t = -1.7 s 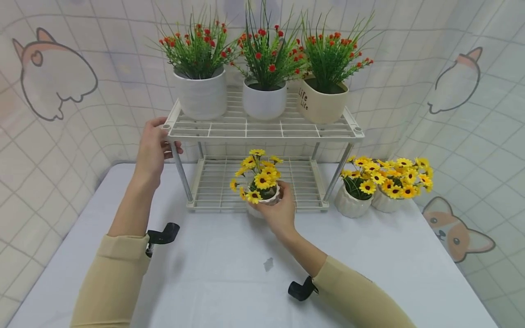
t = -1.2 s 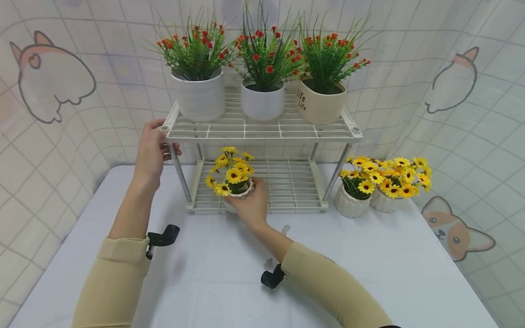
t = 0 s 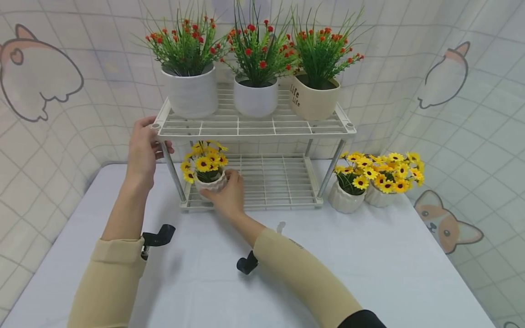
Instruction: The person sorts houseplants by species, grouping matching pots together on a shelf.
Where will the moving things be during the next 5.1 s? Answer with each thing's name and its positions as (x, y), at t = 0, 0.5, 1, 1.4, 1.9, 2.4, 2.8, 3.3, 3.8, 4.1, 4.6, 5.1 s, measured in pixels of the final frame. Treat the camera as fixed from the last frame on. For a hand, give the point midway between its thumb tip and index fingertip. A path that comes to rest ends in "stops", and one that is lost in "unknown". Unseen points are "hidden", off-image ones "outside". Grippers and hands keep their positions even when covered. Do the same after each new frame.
white pot of yellow flowers: (351, 184) (351, 184) (351, 184) (351, 184) (351, 184) (351, 184) (352, 184) (351, 184) (353, 189) (350, 197) (331, 205) (293, 198)
right hand: (215, 180) (216, 183) (237, 205) (276, 212) (331, 208) (349, 195) (348, 189) (348, 186) (349, 194) (346, 201) (326, 209) (292, 201)

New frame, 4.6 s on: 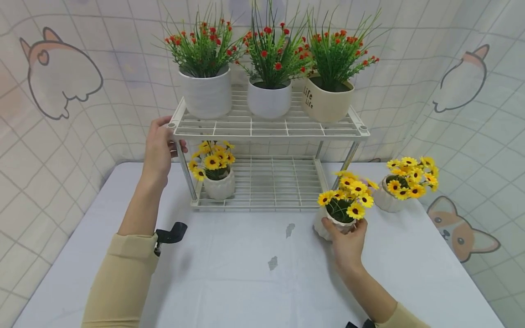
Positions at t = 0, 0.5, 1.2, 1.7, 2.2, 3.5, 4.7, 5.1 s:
white pot of yellow flowers: (342, 208) (303, 199) (271, 178) (264, 172) stops
right hand: (336, 212) (302, 203) (272, 182) (266, 176) (267, 177) (334, 198) (393, 188) (392, 184)

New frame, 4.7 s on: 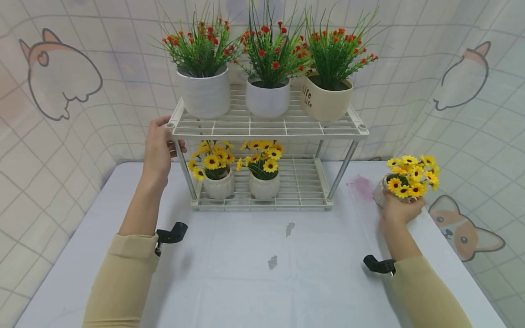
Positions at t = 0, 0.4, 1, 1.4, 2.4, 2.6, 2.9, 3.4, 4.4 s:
white pot of yellow flowers: (404, 182) (403, 182) (399, 190) (396, 195) (354, 204) (344, 205) (331, 200) (319, 191) hidden

